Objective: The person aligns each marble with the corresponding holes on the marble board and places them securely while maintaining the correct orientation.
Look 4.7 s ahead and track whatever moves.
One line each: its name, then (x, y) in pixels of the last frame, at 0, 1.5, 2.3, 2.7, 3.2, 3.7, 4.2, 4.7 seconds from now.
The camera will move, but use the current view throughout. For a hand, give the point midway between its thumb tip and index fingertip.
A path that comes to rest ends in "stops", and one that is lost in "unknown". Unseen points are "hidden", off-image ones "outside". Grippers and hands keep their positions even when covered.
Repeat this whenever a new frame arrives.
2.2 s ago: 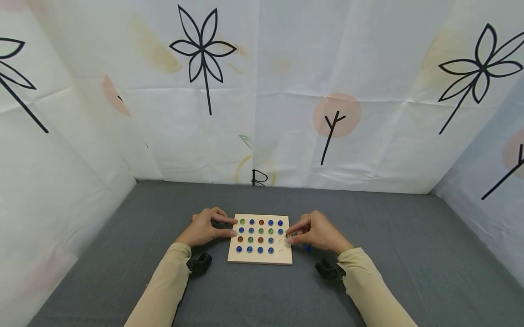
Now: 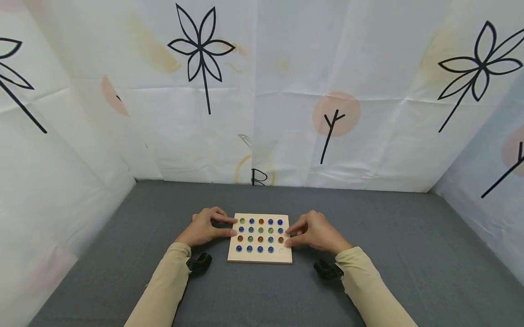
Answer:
blue glass marble: hidden (309, 247) (308, 244) (303, 240) (295, 243) (288, 248) (285, 249) (282, 249)
right hand: (285, 241) (307, 247) (306, 247) (302, 243) (293, 248) (285, 253) (282, 254) (279, 252)

